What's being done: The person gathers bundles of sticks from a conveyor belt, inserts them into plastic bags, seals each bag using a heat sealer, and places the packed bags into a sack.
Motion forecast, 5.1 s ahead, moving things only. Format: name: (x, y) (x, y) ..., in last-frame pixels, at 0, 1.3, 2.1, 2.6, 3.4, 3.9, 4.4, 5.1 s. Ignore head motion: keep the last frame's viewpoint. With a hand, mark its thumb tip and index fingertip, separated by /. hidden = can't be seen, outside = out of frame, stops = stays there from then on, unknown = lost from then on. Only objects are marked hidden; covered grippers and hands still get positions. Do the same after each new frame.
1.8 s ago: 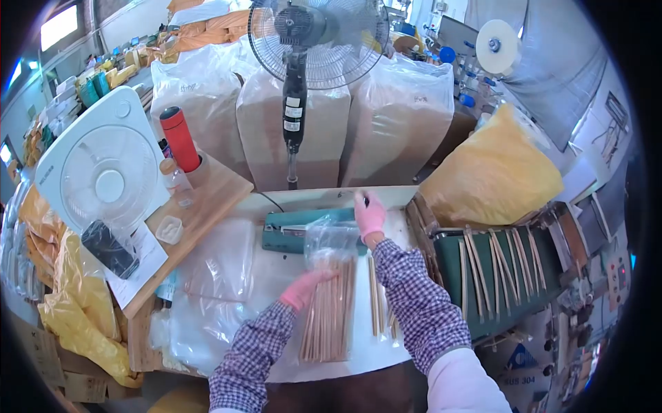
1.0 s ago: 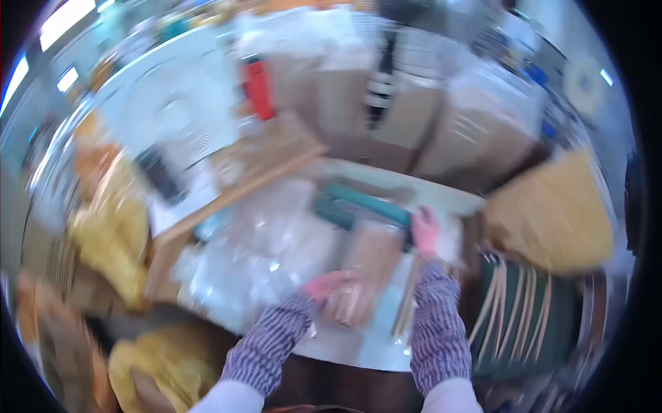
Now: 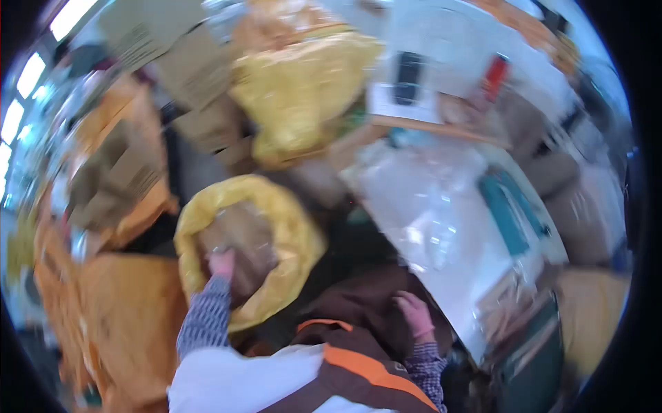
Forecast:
bundle of wooden sticks: (507, 301) (504, 286) (515, 291) (443, 334) (421, 308) (429, 318) (427, 318) (433, 331)
clear plastic bag: hidden (444, 220) (444, 220) (444, 220) (442, 222) (452, 230) (452, 233) (458, 265)
left hand: (229, 252)/(211, 256) (498, 283)/(499, 264) (486, 305)/(507, 291) (451, 320)/(447, 319) (430, 231)/(434, 238) (444, 264)/(443, 262) (452, 262)/(447, 260) (455, 326)/(458, 325)
right hand: (400, 300)/(398, 294) (505, 293)/(509, 298) (503, 301)/(538, 284) (471, 299)/(462, 300) (437, 261)/(434, 258) (449, 262)/(443, 262) (452, 270)/(446, 271) (454, 295)/(456, 275)

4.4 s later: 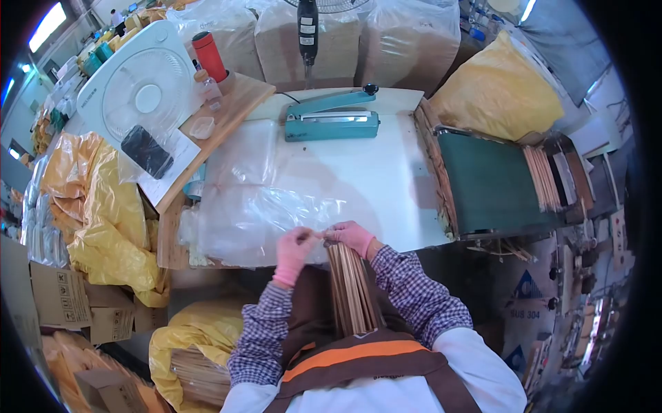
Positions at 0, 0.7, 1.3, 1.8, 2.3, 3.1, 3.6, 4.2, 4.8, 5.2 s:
bundle of wooden sticks: (352, 287) (366, 304) (461, 295) (369, 222) (333, 143) (340, 142) (347, 157) (203, 399) hidden hidden
clear plastic bag: (292, 214) (315, 243) (410, 259) (357, 215) (335, 152) (338, 146) (348, 158) (201, 401) hidden hidden
left hand: (314, 235)/(311, 236) (370, 278)/(372, 274) (415, 217)/(416, 190) (346, 211)/(335, 194) (340, 144)/(343, 142) (330, 162)/(337, 165) (354, 166)/(362, 170) (195, 403)/(203, 390) (302, 304)/(294, 292) (330, 231)/(323, 216)
right hand: (326, 234)/(326, 238) (342, 257)/(327, 240) (390, 253)/(398, 222) (363, 194)/(358, 184) (361, 74)/(366, 78) (363, 96)/(364, 99) (364, 186)/(370, 178) (277, 346)/(270, 342) (347, 260)/(341, 252) (478, 167)/(490, 164)

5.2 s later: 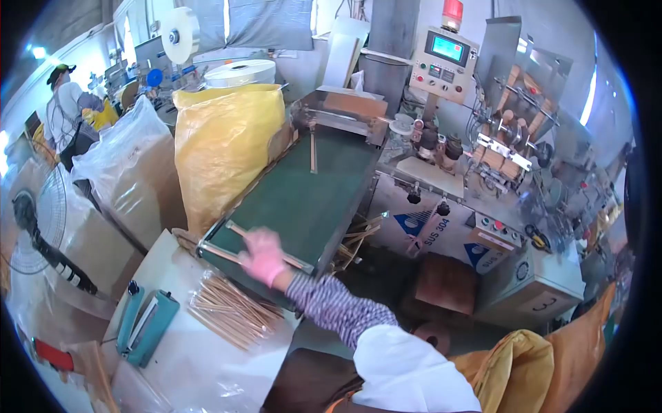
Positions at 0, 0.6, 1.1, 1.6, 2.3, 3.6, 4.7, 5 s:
bundle of wooden sticks: (234, 309) (234, 309) (234, 309) (212, 322) (266, 377) (301, 404) outside outside
single wrapped wooden stick: (313, 151) (293, 161) hidden hidden hidden hidden hidden hidden
left hand: outside/(209, 408) (206, 352)/(192, 348) (210, 352)/(201, 345) (208, 339)/(196, 338) (264, 390)/(264, 379) (238, 407)/(235, 411) outside outside
right hand: (242, 256)/(249, 236) (291, 184)/(293, 183) (241, 312)/(236, 295) (222, 328)/(221, 301) (266, 377)/(262, 364) (248, 390)/(256, 395) outside outside

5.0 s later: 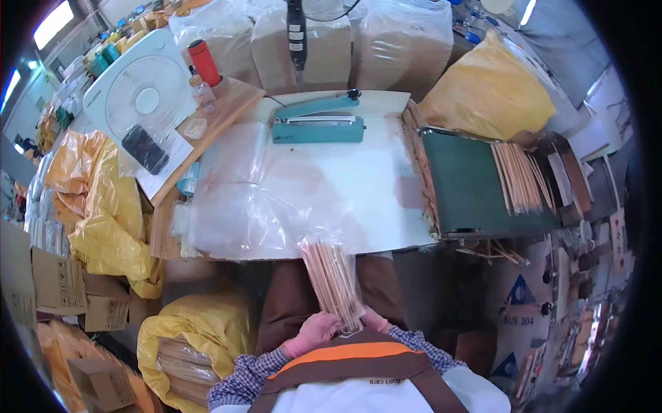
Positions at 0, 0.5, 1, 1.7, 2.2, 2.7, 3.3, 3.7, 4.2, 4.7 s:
teal heat sealer: (319, 125) (319, 125) (319, 125) (306, 111) (314, 126) stops
bundle of wooden sticks: (332, 285) (331, 216) (314, 181) (339, 160) (319, 162) (333, 162) (199, 379) (189, 368) stops
clear plastic bag: (330, 277) (325, 218) (315, 173) (337, 149) (319, 158) (328, 157) (199, 379) (189, 368) stops
bundle of wooden sticks: (519, 178) (519, 178) (519, 178) (519, 178) (519, 178) (519, 178) (519, 178) (519, 178) (390, 158) (313, 215)
left hand: (337, 325)/(336, 321) (347, 165)/(346, 152) (311, 156)/(308, 134) (340, 138)/(345, 140) (315, 158)/(319, 161) (319, 163)/(325, 161) (190, 388)/(185, 395) (181, 371)/(180, 372) (352, 186)/(336, 174) (321, 187)/(312, 180)
right hand: (345, 301)/(337, 293) (324, 226)/(332, 186) (327, 154)/(328, 146) (316, 59)/(317, 55) (346, 99)/(347, 101) (356, 110)/(351, 115) (324, 254)/(319, 258) (325, 230)/(332, 216) (383, 177)/(407, 169) (434, 160)/(444, 148)

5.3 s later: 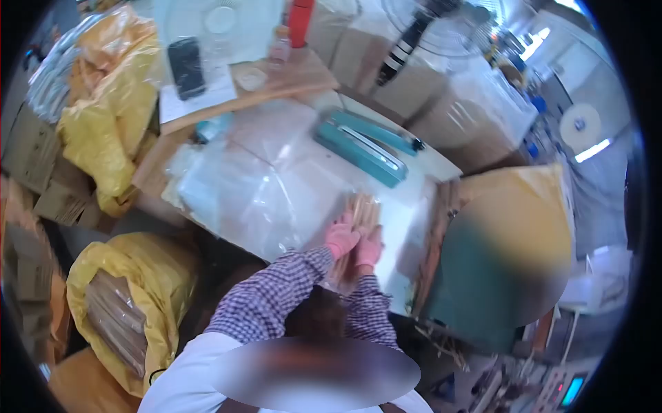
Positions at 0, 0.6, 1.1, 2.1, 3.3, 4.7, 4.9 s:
bundle of wooden sticks: (355, 235) (390, 240) (323, 315) (292, 313) (308, 320) (312, 249) (324, 238)
clear plastic bag: hidden hidden (291, 218) (280, 229) (312, 300) (318, 237) (327, 226)
left hand: (362, 231)/(350, 213) (372, 292)/(381, 268) (335, 313)/(350, 294) (273, 268)/(272, 263) (303, 342)/(303, 335) (305, 237)/(309, 191) (329, 233)/(335, 206)
right hand: (366, 233)/(378, 229) (397, 316)/(432, 275) (353, 274)/(368, 250) (289, 262)/(284, 252) (332, 304)/(309, 297) (333, 228)/(334, 209) (332, 175)/(329, 166)

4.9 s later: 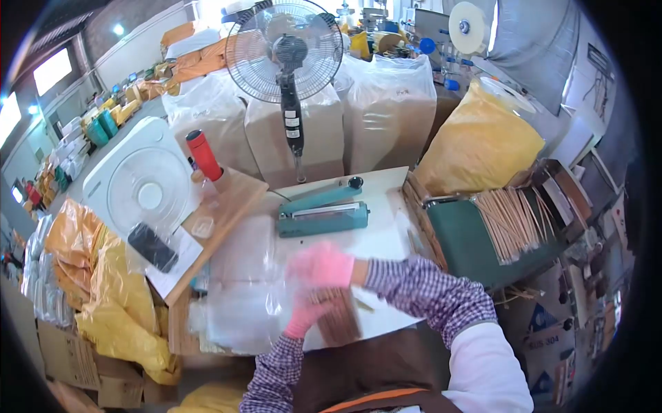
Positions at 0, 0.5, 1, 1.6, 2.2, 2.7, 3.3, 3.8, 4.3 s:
teal heat sealer: (323, 214) (323, 214) (323, 214) (323, 214) (323, 214) (323, 214) (310, 205) (319, 215) (317, 216)
bundle of wooden sticks: (335, 310) (332, 261) (303, 275) (324, 305) (358, 333) (321, 316) (346, 257) (337, 257) (349, 262)
clear plastic bag: (329, 301) (326, 254) (292, 260) (327, 314) (347, 326) (313, 311) (343, 248) (336, 253) (345, 256)
small bunch of wrapped sticks: hidden hidden (398, 260) (395, 374) hidden hidden hidden hidden hidden
left hand: (335, 304)/(326, 281) (311, 239)/(318, 234) (308, 275)/(303, 256) (338, 368)/(329, 349) (346, 313)/(345, 308) (326, 323)/(316, 294) (346, 220)/(354, 221) (334, 258)/(338, 258) (343, 270)/(343, 262)
right hand: (302, 270)/(296, 264) (342, 206)/(347, 200) (401, 276)/(394, 276) (422, 386)/(412, 383) (359, 336)/(360, 305) (325, 299)/(319, 294) (318, 154)/(318, 149) (350, 187)/(351, 188) (352, 223)/(351, 222)

